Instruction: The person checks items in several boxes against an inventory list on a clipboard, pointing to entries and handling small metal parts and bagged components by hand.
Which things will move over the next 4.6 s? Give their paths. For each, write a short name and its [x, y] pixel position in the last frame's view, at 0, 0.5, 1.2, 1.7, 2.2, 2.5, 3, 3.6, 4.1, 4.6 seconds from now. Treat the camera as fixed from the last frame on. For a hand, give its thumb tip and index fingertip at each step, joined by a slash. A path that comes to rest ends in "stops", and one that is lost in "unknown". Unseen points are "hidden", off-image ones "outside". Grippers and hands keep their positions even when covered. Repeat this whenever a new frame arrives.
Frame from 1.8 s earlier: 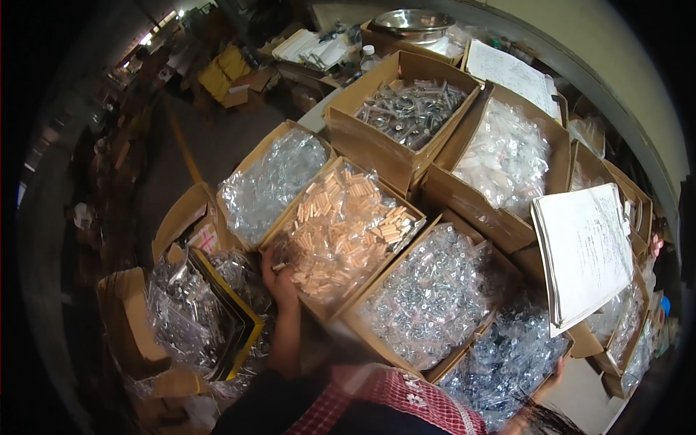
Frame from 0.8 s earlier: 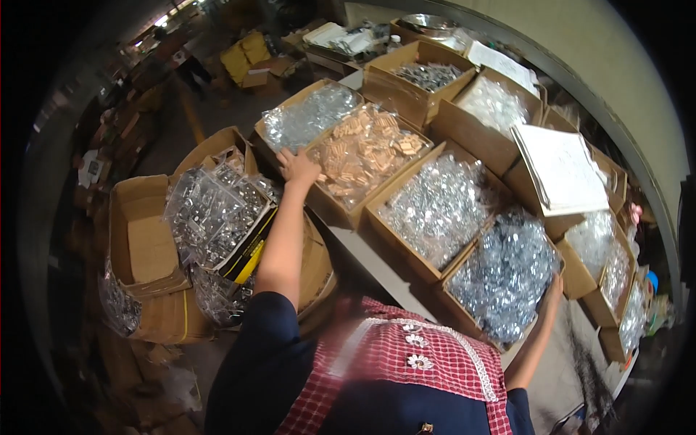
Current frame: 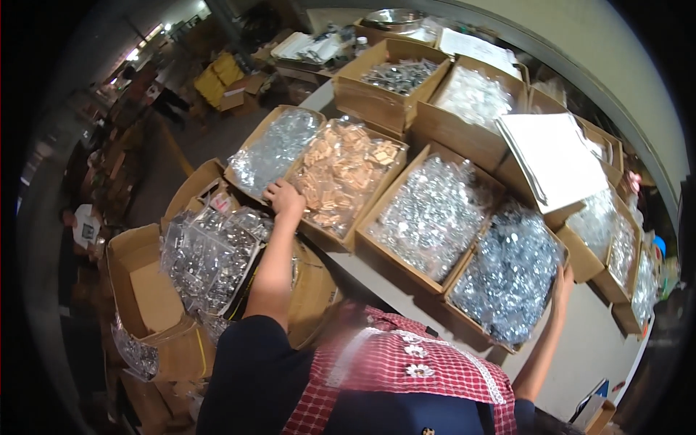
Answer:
box of bagged bluish metal parts: [508, 274] [521, 261] stops
shallow box of clear bagged parts: [274, 151] [277, 147] [279, 134] stops
deep box of dark metal parts: [394, 78] [394, 78] [394, 78] [394, 78] [396, 80] [389, 80] [381, 79] [373, 81] [374, 77] [370, 71]
left hand: [296, 193]/[276, 184] [291, 183]/[276, 178] [422, 172]/[424, 161] [380, 100]/[378, 95] [359, 87]/[360, 89] [347, 89]/[350, 90] [335, 80]/[338, 74] [327, 87]/[328, 82] [335, 67]/[335, 64] [445, 93]/[440, 92]
right hand: [557, 266]/[561, 255] [428, 295]/[425, 262] [387, 271]/[392, 261] [375, 161]/[378, 147] [409, 115]/[407, 111] [402, 112]/[403, 108] [376, 103]/[377, 94] [376, 113]/[375, 102] [371, 119]/[368, 97] [465, 150]/[468, 136]

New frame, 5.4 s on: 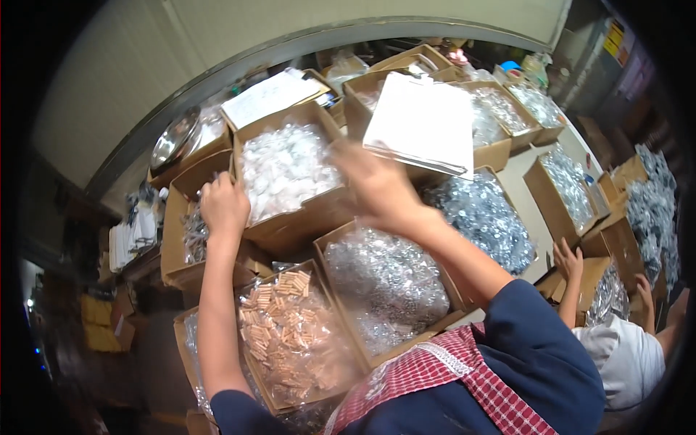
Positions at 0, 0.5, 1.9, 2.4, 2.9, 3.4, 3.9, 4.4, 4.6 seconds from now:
clipboard with papers: [421, 122] [425, 119] [560, 173] stops
deep box of pale packets: hidden hidden [392, 118] [377, 131] stops
flapped box of clear bags: [486, 125] [486, 125] [486, 125] [486, 125] [486, 125] [460, 121] [444, 125] stops
left hand: [243, 180]/[235, 178] [362, 177]/[360, 158] [341, 132]/[335, 125] [340, 152]/[333, 148] [409, 125]/[412, 115] [433, 157]/[436, 152] [424, 163]/[420, 158] [414, 127]/[411, 128] [418, 131]/[416, 135]
right hand: [358, 194]/[352, 156] [457, 157]/[451, 156] [443, 126]/[450, 123] [435, 138]/[432, 127] [507, 160]/[503, 151] [495, 156]/[491, 148] [476, 155]/[476, 155] [486, 134]/[487, 132] [490, 134]/[490, 132]

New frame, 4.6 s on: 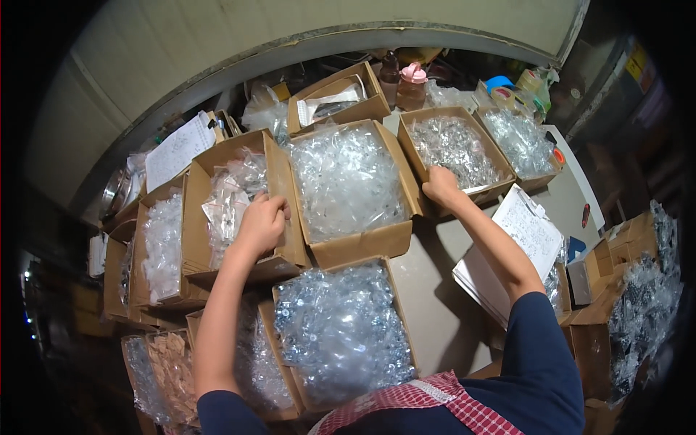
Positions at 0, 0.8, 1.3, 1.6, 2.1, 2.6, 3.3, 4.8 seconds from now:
clipboard with papers: [513, 250] [513, 250] [513, 250] [513, 250] [513, 250] [513, 250] [513, 259] [168, 279]
box of shiny small metal pieces: [455, 154] [445, 169] [439, 172] stops
small box of bagged silver hardware: [519, 145] [519, 145] [524, 145] [517, 145] [504, 150] [506, 153] [508, 159] [508, 159]
box of bagged silver screws: [554, 288] [554, 288] [554, 288] [554, 288] [554, 288] [554, 288] [554, 288] [513, 282]
left hand: [277, 211]/[280, 213] [322, 177]/[323, 147] [397, 168]/[395, 162] [397, 173]/[395, 164] [399, 174]/[398, 164] [391, 178]/[388, 173] [482, 262]/[461, 264] [143, 403]/[146, 369]
right hand: [426, 184]/[430, 179] [395, 213]/[397, 208] [494, 156]/[497, 151] [478, 148]/[481, 147] [470, 149]/[473, 157] [459, 161]/[461, 159] [527, 277]/[544, 262] [552, 244]/[544, 239]

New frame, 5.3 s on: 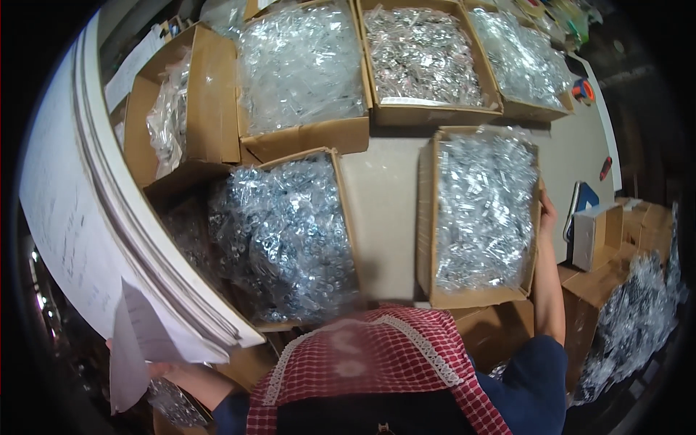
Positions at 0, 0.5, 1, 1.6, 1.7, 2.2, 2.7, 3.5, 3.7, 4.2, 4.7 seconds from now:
clipboard with papers: [103, 234] [118, 214] [198, 242] [204, 218] [212, 227] [260, 292] [331, 251] [452, 250] [453, 237] [441, 180] [418, 154]
box of bagged silver screws: [482, 214] [418, 254] [413, 314] [361, 407] [361, 407] [361, 407] [361, 407] [361, 407] [361, 407] hidden hidden
left hand: [112, 350]/[105, 323] [123, 339]/[123, 308] [168, 347]/[162, 317] [173, 340]/[172, 302] [183, 345]/[179, 305] [237, 370]/[248, 343] [305, 343]/[293, 318] [296, 302]/[303, 288] [284, 299]/[292, 290] [257, 276]/[234, 265] [259, 264]/[236, 252]
right hand: [544, 189]/[535, 177] [469, 178]/[465, 148] [452, 165]/[474, 136] [396, 201]/[403, 172] [404, 197]/[409, 172] [480, 155]/[467, 142] [476, 253]/[427, 217] [480, 330]/[509, 279] [484, 315]/[509, 268] [463, 219]/[455, 191] [387, 182]/[377, 159]

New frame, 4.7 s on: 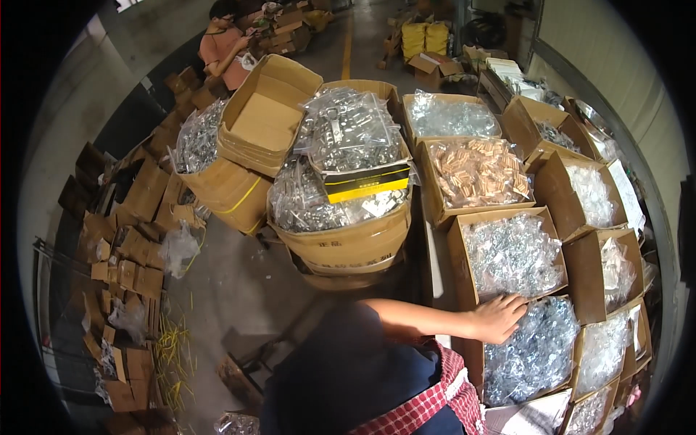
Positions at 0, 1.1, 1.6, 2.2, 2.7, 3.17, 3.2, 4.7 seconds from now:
clipboard with papers: [527, 419] [527, 418] [529, 417] [510, 430] [505, 428] [509, 427] [509, 427] [515, 364]
left hand: [514, 326]/[522, 305] [513, 326]/[522, 305] [514, 326]/[522, 304] [511, 326]/[522, 307] [504, 315]/[516, 298] [503, 313]/[515, 296] [503, 313]/[516, 296] [520, 333]/[523, 327]
right hand: [525, 405]/[533, 395] [522, 406]/[530, 396] [521, 409]/[528, 400] outside outside outside outside outside

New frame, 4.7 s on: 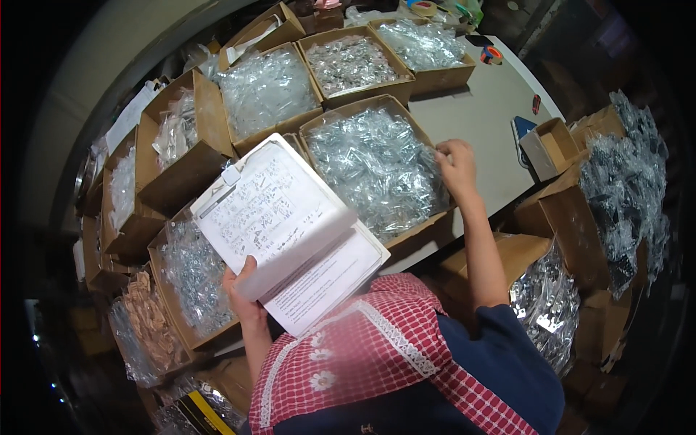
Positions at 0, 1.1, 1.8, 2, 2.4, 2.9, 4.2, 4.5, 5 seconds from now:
clipboard with papers: [288, 231] [281, 233] [265, 243] [236, 263] [236, 269] [243, 266] [260, 262] stops
small bag of screws: [440, 159] [444, 144] [444, 144] [444, 144] [444, 144] [444, 144] hidden hidden hidden
small bag of bluish metal parts: hidden hidden hidden hidden [293, 180] [465, 119] hidden hidden hidden
left hand: [247, 256]/[246, 243] [256, 256]/[254, 240] [214, 232]/[207, 216] [189, 263]/[181, 246] [190, 265]/[181, 250] [199, 254]/[186, 245] [221, 238]/[179, 247] [225, 235]/[192, 233] [232, 239]/[191, 239]
right hand: [439, 156]/[443, 149] [339, 167]/[330, 157] [328, 198]/[323, 172] [332, 172]/[333, 147] [289, 182]/[296, 172] [483, 117]/[478, 112] [197, 252]/[166, 238] [165, 279]/[160, 273] [164, 287]/[154, 260]

